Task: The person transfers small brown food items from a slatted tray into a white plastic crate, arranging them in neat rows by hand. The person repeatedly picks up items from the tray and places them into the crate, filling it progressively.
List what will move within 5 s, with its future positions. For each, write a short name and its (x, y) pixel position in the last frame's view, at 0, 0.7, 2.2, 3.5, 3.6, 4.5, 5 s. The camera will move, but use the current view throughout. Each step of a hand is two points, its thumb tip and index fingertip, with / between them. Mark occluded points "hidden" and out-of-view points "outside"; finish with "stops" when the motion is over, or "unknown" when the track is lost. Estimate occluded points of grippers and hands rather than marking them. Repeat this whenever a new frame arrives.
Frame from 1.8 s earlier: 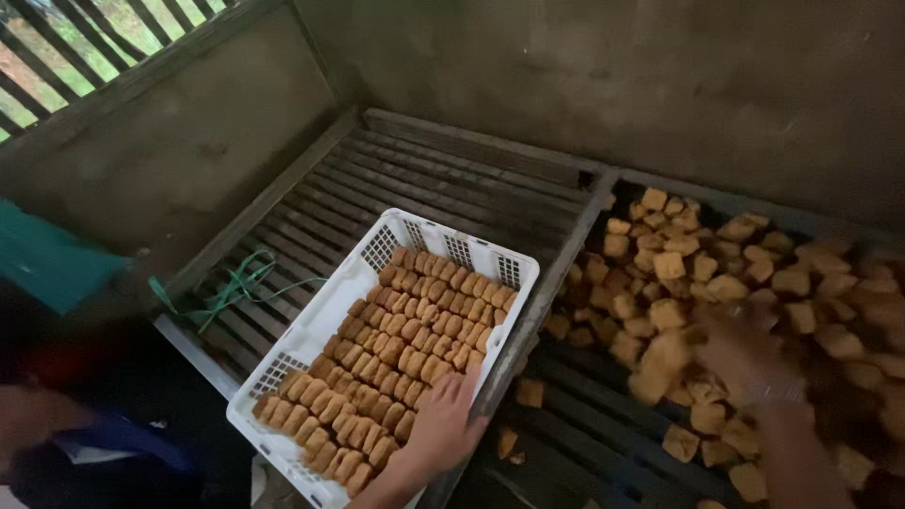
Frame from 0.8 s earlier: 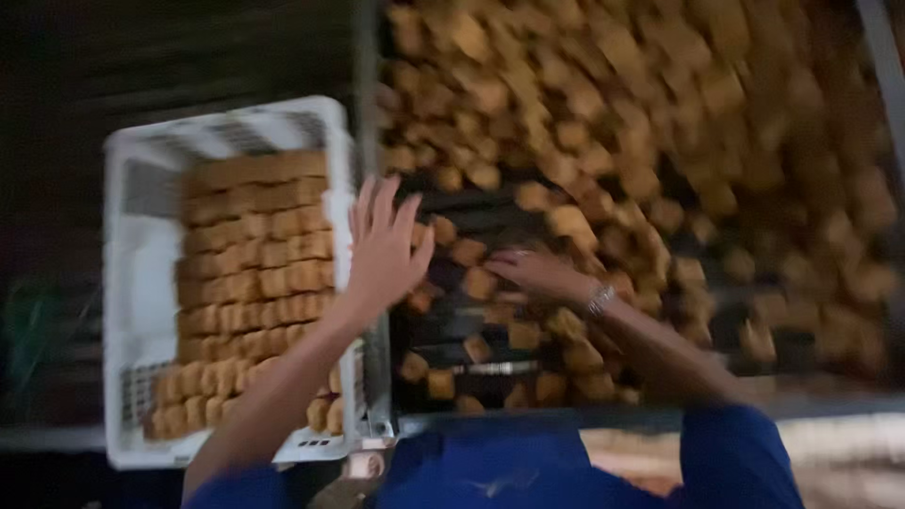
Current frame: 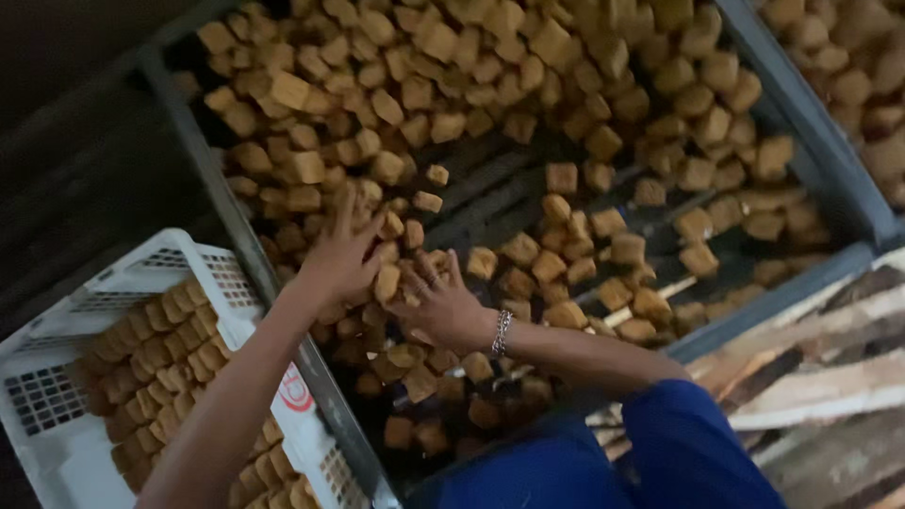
bunch of fried tofu cubes: hidden hidden (569, 183) (442, 198) (446, 193) (404, 225) (375, 175)
left hand: (381, 253)/(377, 216) (126, 427)/(129, 421) (248, 372)/(243, 351) (261, 382)/(253, 359) (263, 384)/(256, 360) (280, 394)/(272, 365) (261, 400)/(252, 371)
right hand: (414, 329)/(393, 295) (563, 270)/(567, 229) (548, 208)/(555, 194) (456, 227)/(443, 194) (448, 223)/(443, 187) (409, 260)/(406, 201) (390, 198)/(371, 158)

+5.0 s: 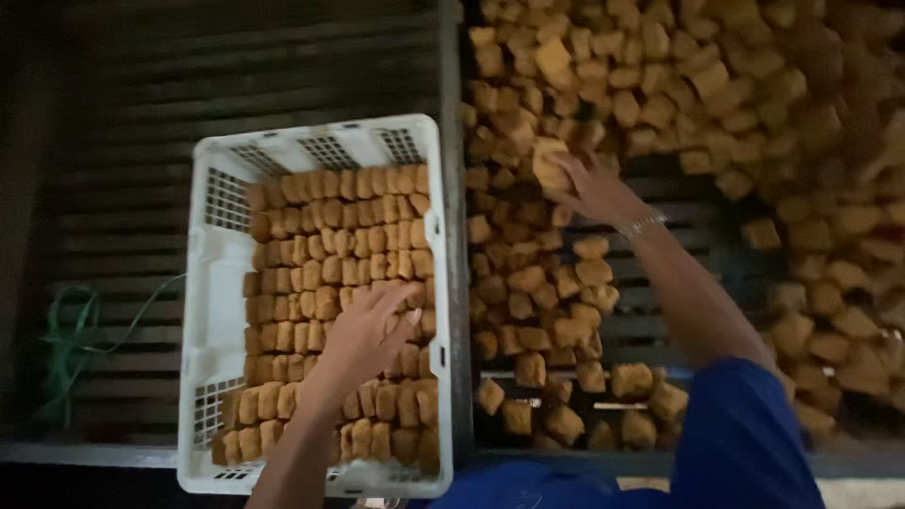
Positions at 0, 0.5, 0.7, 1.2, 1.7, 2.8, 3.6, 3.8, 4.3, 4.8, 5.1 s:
bunch of fried tofu cubes: (552, 165) (571, 161) (503, 202) (416, 332) (431, 340) (440, 354) (436, 343) stops
bunch of fried tofu cubes: hidden hidden hidden hidden hidden hidden hidden hidden (746, 323) (701, 266) (705, 229)
left hand: (415, 314)/(413, 286) (407, 307)/(411, 285) (376, 312)/(374, 306) (372, 348)/(367, 341) (364, 359)/(376, 336) (397, 370)/(384, 341) (372, 349)/(363, 317) (378, 354)/(370, 318) (380, 359)/(366, 324) stops
right hand: (559, 192)/(560, 150) (547, 195)/(575, 134) (496, 257)/(494, 198) (435, 368)/(403, 338) (422, 352)/(427, 330) (417, 340)/(426, 337) (617, 318)/(613, 295) (667, 305)/(669, 291) (737, 325)/(770, 313) (693, 281)/(713, 261) (685, 250)/(728, 217)

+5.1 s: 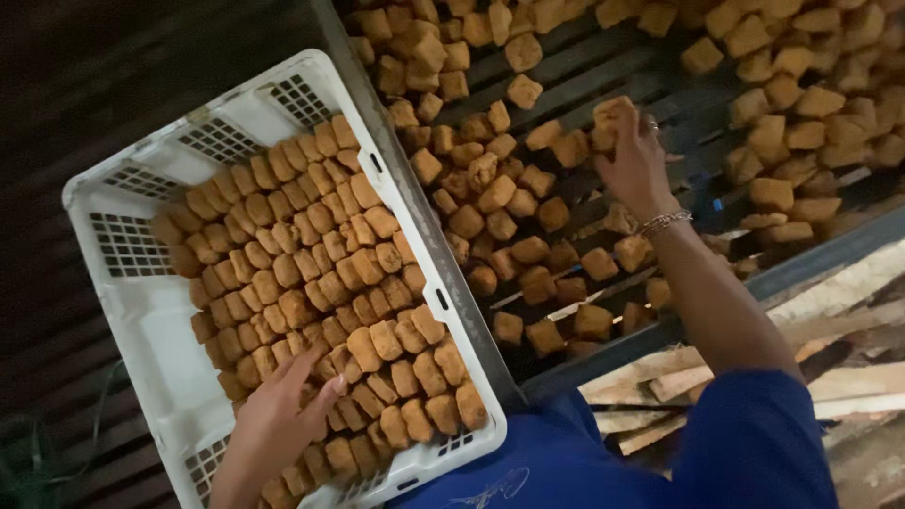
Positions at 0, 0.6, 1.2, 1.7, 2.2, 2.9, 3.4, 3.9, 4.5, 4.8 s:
bunch of fried tofu cubes: (611, 123) (592, 139) (581, 179) (596, 156) (262, 345) (319, 353) (328, 367) stops
left hand: (341, 380)/(313, 352) (340, 378)/(314, 344) (342, 377)/(313, 337) (329, 366)/(308, 332) (144, 430)/(129, 406) (239, 385)/(243, 380) (241, 425)/(253, 372) (264, 380)/(249, 373) (318, 354)/(298, 321) (359, 316)/(344, 288)
right hand: (600, 150)/(626, 102) (560, 167)/(590, 131) (549, 207)/(581, 165) (553, 207)/(582, 168) (301, 403)/(235, 372) (297, 390)/(303, 358) (309, 484)/(315, 469) (387, 257)/(370, 252) (571, 194)/(580, 185) (652, 162)/(663, 163)

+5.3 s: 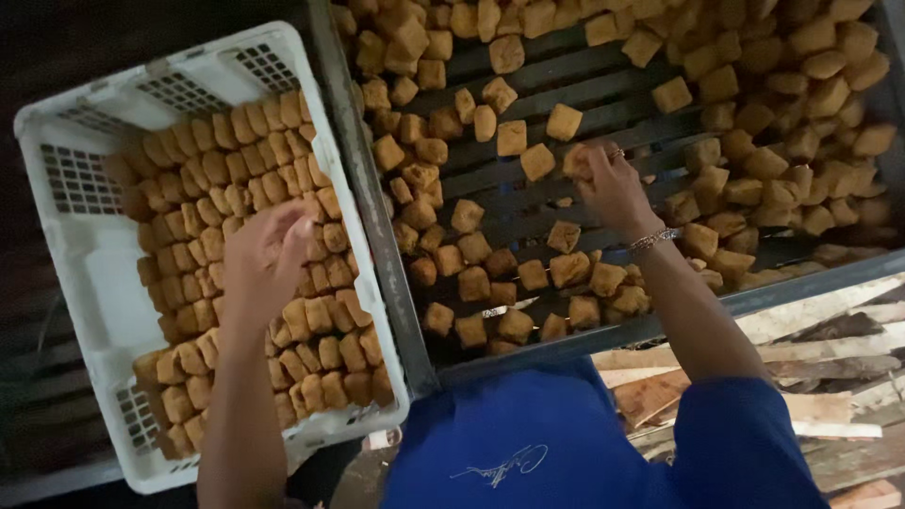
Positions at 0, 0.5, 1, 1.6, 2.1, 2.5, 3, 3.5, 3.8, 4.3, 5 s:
bunch of fried tofu cubes: (578, 163) (549, 127) (509, 163) (506, 165) (478, 216) (494, 239) (490, 252) (293, 252) (294, 279) (306, 272) (303, 276)
left hand: (301, 219)/(303, 202) (302, 224)/(298, 210) (300, 223)/(297, 208) (304, 228)/(299, 210) (303, 227)/(299, 211) (303, 234)/(300, 217) (295, 233)/(293, 212) (232, 246)/(232, 228) (258, 278)/(264, 292) (251, 277)/(248, 268) (244, 289)/(247, 272)
right hand: (582, 177)/(593, 161) (544, 156)/(548, 121) (509, 195)/(516, 152) (512, 198)/(517, 146) (478, 239)/(471, 188) (484, 260)/(490, 219) (500, 276)/(489, 239) (346, 279)/(295, 241) (336, 287)/(301, 284) (299, 280)/(322, 262) (262, 258)/(256, 250)

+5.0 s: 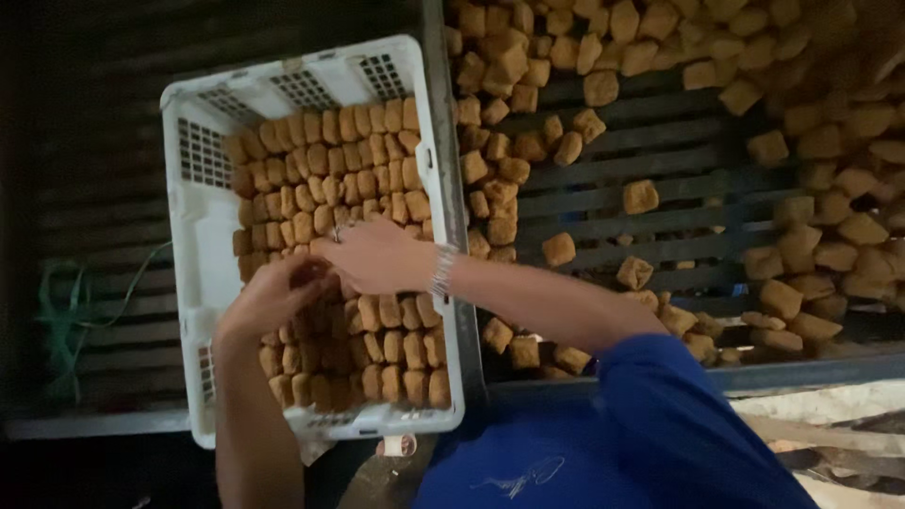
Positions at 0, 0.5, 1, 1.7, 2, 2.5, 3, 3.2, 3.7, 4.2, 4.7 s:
bunch of fried tofu cubes: hidden hidden hidden (646, 200) (677, 195) (726, 188) (705, 219) (602, 184) (548, 173) (498, 135) (285, 299)
left hand: (327, 278)/(330, 262) (340, 273)/(334, 261) (343, 269)/(339, 259) (345, 266)/(341, 256) (343, 267)/(338, 258) (344, 267)/(338, 256) (347, 265)/(340, 258) (346, 267)/(341, 256) (348, 278)/(343, 267) (262, 263)/(260, 250) (237, 270)/(240, 276)
right hand: (351, 253)/(345, 243) (502, 208)/(501, 181) (621, 247)/(618, 237) (624, 219)/(649, 195) (654, 207)/(681, 189) (702, 197)/(741, 173) (671, 240)/(714, 211) (582, 211)/(614, 183) (550, 206)/(552, 167) (458, 197)/(459, 160) (307, 303)/(299, 299)

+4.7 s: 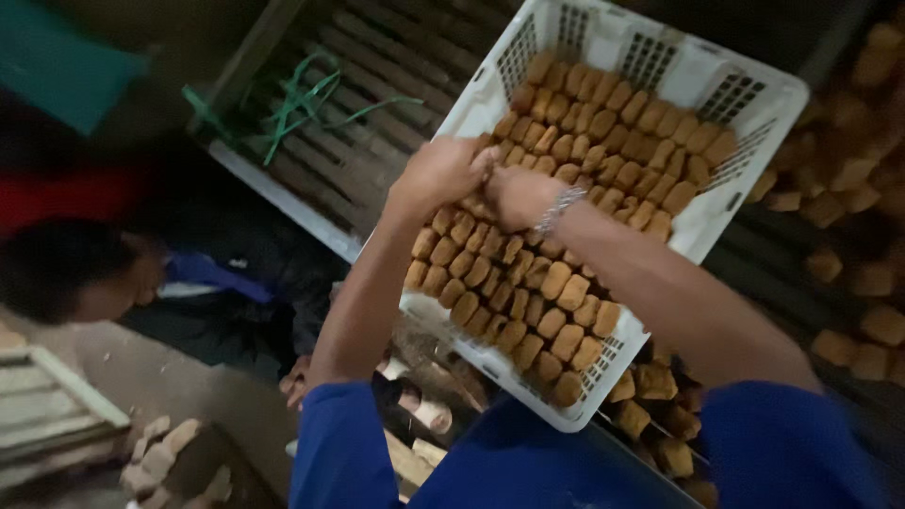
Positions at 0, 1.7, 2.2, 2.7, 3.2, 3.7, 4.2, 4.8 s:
bunch of fried tofu cubes: (488, 198) (554, 189) stops
bunch of fried tofu cubes: hidden hidden hidden (856, 408) outside outside outside outside
left hand: (493, 150)/(479, 154) (481, 147)/(458, 169) (494, 139)/(475, 148) (495, 144)/(484, 141) (493, 139)/(480, 135) (515, 148)/(498, 141) (520, 156)/(504, 148) (524, 153)/(507, 140)
right hand: (508, 216)/(499, 207) outside outside (848, 413)/(850, 406) outside outside outside (860, 444)/outside

